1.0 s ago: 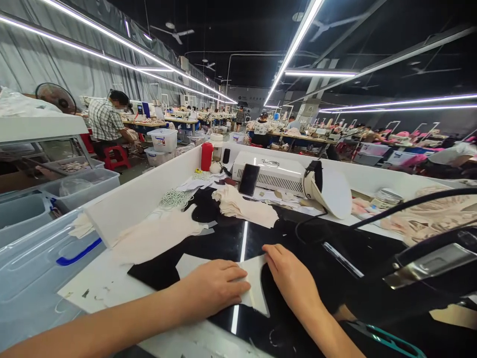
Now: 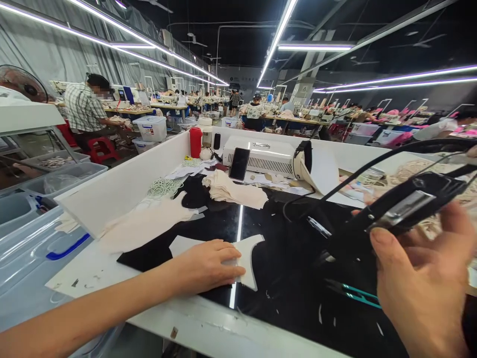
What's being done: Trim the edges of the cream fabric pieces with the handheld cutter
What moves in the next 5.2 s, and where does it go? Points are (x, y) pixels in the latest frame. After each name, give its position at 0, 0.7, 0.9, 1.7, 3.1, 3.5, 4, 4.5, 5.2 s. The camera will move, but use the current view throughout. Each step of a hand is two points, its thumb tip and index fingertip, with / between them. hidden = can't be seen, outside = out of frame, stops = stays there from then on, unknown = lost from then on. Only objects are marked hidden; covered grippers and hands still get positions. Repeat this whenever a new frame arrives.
cream fabric piece: (238, 257) (212, 252) (211, 253) (210, 252) stops
black handheld electric cutter: (395, 217) (363, 243) (346, 236) (326, 233) (313, 233) (316, 232) (319, 226) (320, 226) (315, 226)
left hand: (237, 281)/(243, 276) (252, 285)/(250, 289) (250, 285)/(251, 289) (253, 279)/(252, 282) (249, 294)/(251, 284) (247, 295)/(249, 284) (247, 292)/(250, 283) (246, 292)/(250, 284) (247, 291)/(255, 284)
right hand: (359, 228)/(408, 202) (307, 254)/(337, 216) (300, 248)/(332, 216) (291, 248)/(321, 217) (292, 246)/(319, 217) (294, 248)/(322, 220) (291, 241)/(320, 215) (287, 238)/(315, 213) (284, 239)/(309, 214)

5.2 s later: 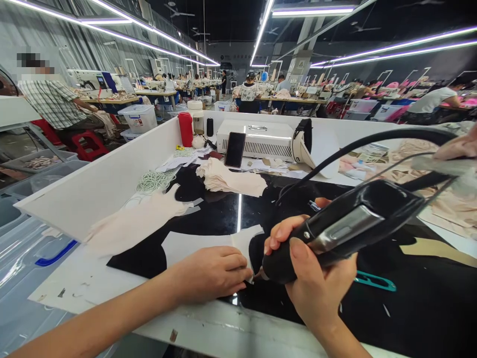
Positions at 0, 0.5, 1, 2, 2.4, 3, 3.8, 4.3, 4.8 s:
cream fabric piece: (207, 243) (207, 246) (190, 250) stops
black handheld electric cutter: (343, 229) (359, 204) (346, 207) (346, 205) (350, 206) (344, 204) (356, 215) (363, 206) (329, 204)
left hand: (248, 284)/(256, 275) (241, 286)/(249, 282) (266, 278)/(270, 266) (257, 274)/(263, 258) (255, 275)/(264, 259) (257, 272)/(265, 257) (251, 268)/(257, 265) stops
right hand: (289, 233)/(316, 202) (314, 201)/(336, 198) (300, 209)/(334, 190) (299, 206)/(327, 205) (300, 207)/(329, 204) (298, 205)/(321, 204) (302, 216)/(335, 210) (310, 208)/(336, 208) (289, 207)/(311, 205)

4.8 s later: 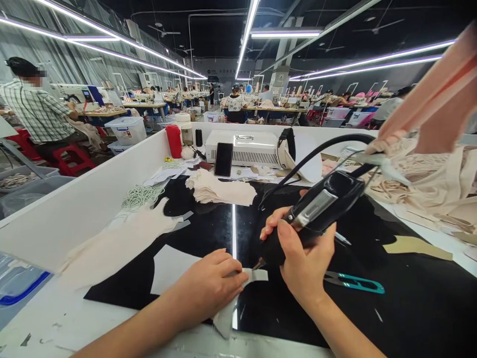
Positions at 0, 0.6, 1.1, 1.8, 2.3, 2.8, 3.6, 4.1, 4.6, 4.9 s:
cream fabric piece: (179, 266) (180, 267) (179, 268) (179, 266) (192, 267) (195, 267) stops
black handheld electric cutter: (313, 214) (327, 215) (320, 222) (330, 224) hidden hidden (340, 227) (314, 225) (302, 219) (299, 219)
left hand: (243, 282)/(251, 280) (244, 283)/(250, 281) (244, 282)/(250, 281) (237, 279)/(247, 276) (237, 282)/(240, 286) (242, 293)/(236, 294) (254, 337)/(252, 286) (253, 339)/(253, 286) (252, 336)/(253, 289) (250, 337)/(252, 289)
right hand: (276, 218)/(296, 215) (288, 218)/(309, 215) (279, 226)/(300, 221) (288, 228)/(310, 223) unknown

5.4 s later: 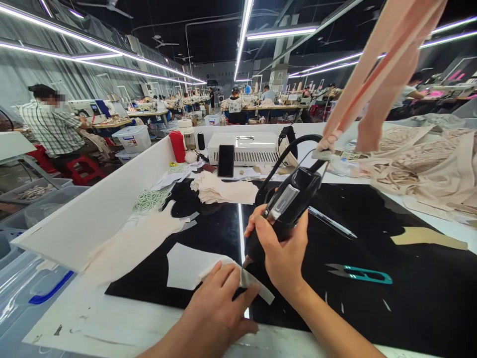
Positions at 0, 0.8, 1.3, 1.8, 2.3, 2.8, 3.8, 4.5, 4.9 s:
cream fabric piece: (204, 266) (205, 267) (199, 260) (240, 275) (239, 281) (239, 281) (222, 269) (225, 265) (226, 265)
black handheld electric cutter: (287, 209) (282, 205) (297, 210) (314, 216) (346, 226) (334, 237) (339, 238) (342, 239) (336, 237)
left hand: (256, 334)/(258, 287) (261, 310)/(261, 287) (230, 288)/(238, 288) (238, 280)/(232, 276) (230, 279)/(228, 277) (227, 281)/(228, 277) (252, 307)/(257, 302) (250, 305)/(254, 299) (248, 305)/(255, 300)

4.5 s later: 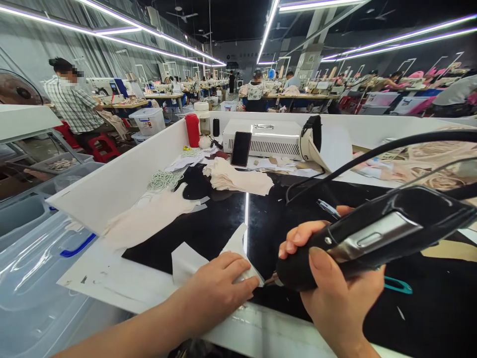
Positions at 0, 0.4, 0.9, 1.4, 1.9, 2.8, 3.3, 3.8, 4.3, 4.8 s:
cream fabric piece: (231, 249) (232, 248) (233, 247) (233, 247) (239, 260) (248, 286) (250, 288) (239, 298) (238, 295) (242, 301)
black handheld electric cutter: (373, 237) (367, 234) (351, 217) (333, 209) (352, 229) (347, 221) (344, 217) (345, 221) (347, 223) (338, 222)
left hand: (253, 287)/(257, 283) (250, 287)/(257, 283) (252, 285)/(259, 282) (252, 285)/(259, 281) (263, 307)/(260, 301) (250, 292)/(253, 285) (254, 301)/(255, 289) (244, 268)/(251, 271) (238, 275)/(244, 269) (239, 293)/(245, 276)
right hand: (304, 241)/(339, 210) (305, 234)/(338, 205) (291, 220)/(326, 196) (280, 211)/(310, 192) (295, 231)/(329, 205) (286, 222)/(322, 198) (280, 220)/(317, 196) (286, 224)/(318, 200) (286, 226)/(320, 201) (281, 217)/(317, 196)

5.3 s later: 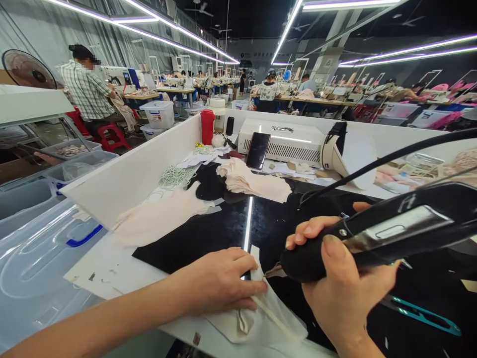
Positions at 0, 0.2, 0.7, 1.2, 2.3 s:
cream fabric piece: (259, 314) (259, 312) (256, 314) (258, 308) (287, 328)
black handheld electric cutter: (384, 231) (365, 225) (362, 215) (444, 201) outside
teal thread snips: (420, 315) (420, 315) (420, 315) (420, 315) (401, 357)
left hand: (259, 310)/(263, 290) (259, 309)/(262, 289) (253, 302)/(261, 283) (265, 291)/(266, 290) (290, 316)/(283, 311)
right hand: (314, 226)/(355, 207) (304, 220)/(345, 201) (304, 215)/(334, 207) (340, 226)/(349, 209) (367, 343)/(343, 305)

